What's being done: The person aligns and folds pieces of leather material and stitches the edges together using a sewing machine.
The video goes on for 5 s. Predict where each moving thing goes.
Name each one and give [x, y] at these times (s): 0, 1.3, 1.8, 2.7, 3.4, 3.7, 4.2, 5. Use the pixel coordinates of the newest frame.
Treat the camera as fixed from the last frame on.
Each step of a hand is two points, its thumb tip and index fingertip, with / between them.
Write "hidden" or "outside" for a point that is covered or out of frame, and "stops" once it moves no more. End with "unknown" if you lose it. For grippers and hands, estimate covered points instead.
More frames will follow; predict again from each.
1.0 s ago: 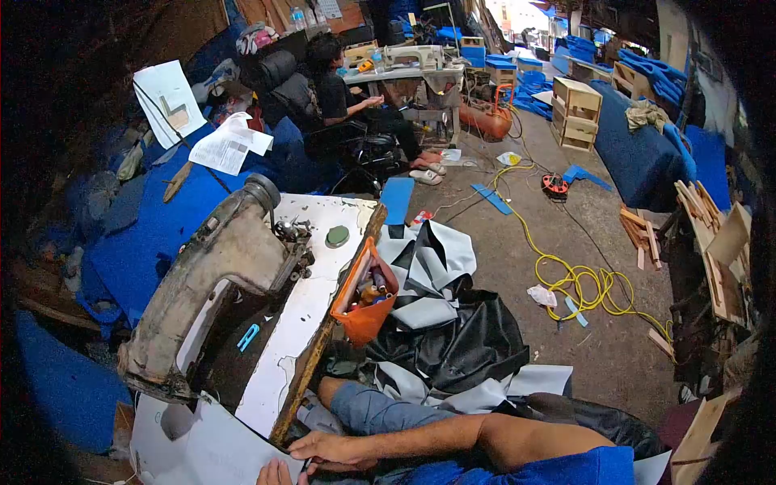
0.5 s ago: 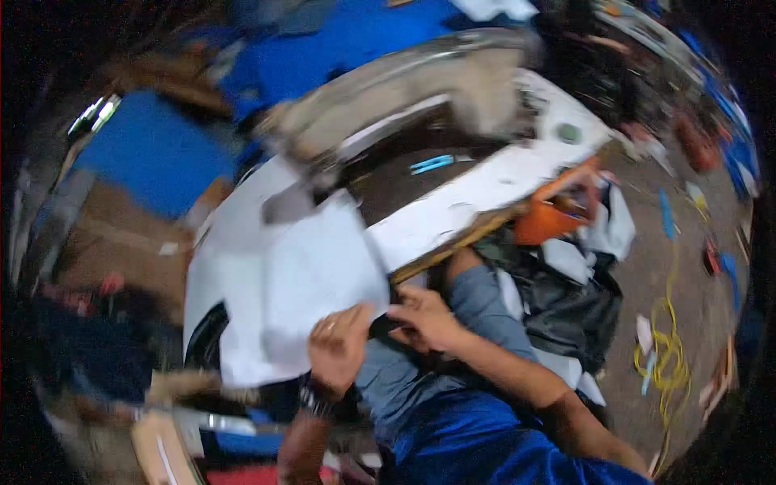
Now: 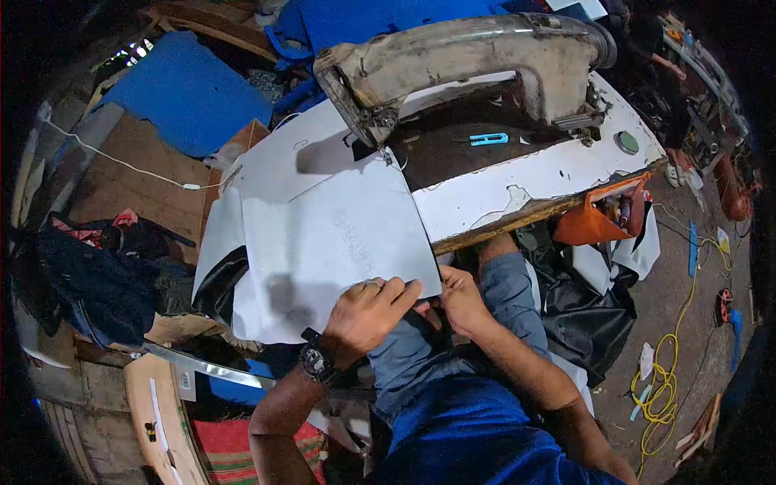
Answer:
white-backed leather panel: [333, 249] [340, 244] [340, 244] [336, 231] [325, 216] [318, 206] [299, 208] [303, 211]
left hand: [402, 312]/[413, 282] [306, 207]/[298, 191] [307, 195]/[296, 195] [304, 183]/[295, 183] [299, 171]/[295, 165] [296, 164]/[295, 155] [372, 217]/[371, 199] [379, 239]/[382, 228]
right hand: [426, 278]/[413, 273] [443, 261]/[420, 245] [439, 268]/[411, 249] [426, 242]/[406, 227] [418, 216]/[398, 200] [414, 205]/[395, 191] [416, 215]/[401, 192] [410, 252]/[412, 237]

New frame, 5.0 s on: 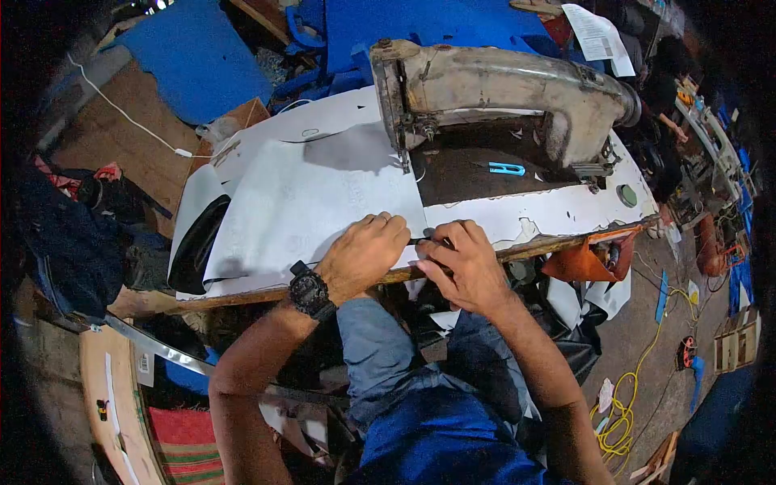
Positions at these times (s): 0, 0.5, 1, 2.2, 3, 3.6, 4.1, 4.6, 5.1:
white-backed leather panel: [318, 204] [317, 200] [314, 198] [303, 182] [301, 176] [292, 177] [293, 176] [307, 188] [301, 205]
left hand: [392, 248]/[397, 237] [384, 264]/[393, 246] [383, 259]/[402, 231] [376, 205]/[393, 190] [373, 185]/[392, 169] [373, 181]/[389, 163] [369, 182]/[376, 171] [348, 235]/[359, 229] [338, 263]/[349, 254]
right hand: [425, 266]/[428, 251] [425, 269]/[424, 250] [422, 273]/[423, 248] [513, 197]/[524, 174] [561, 186]/[574, 174] [629, 90]/[626, 83] [629, 81]/[618, 80] [616, 73]/[612, 82] [574, 120]/[570, 111]

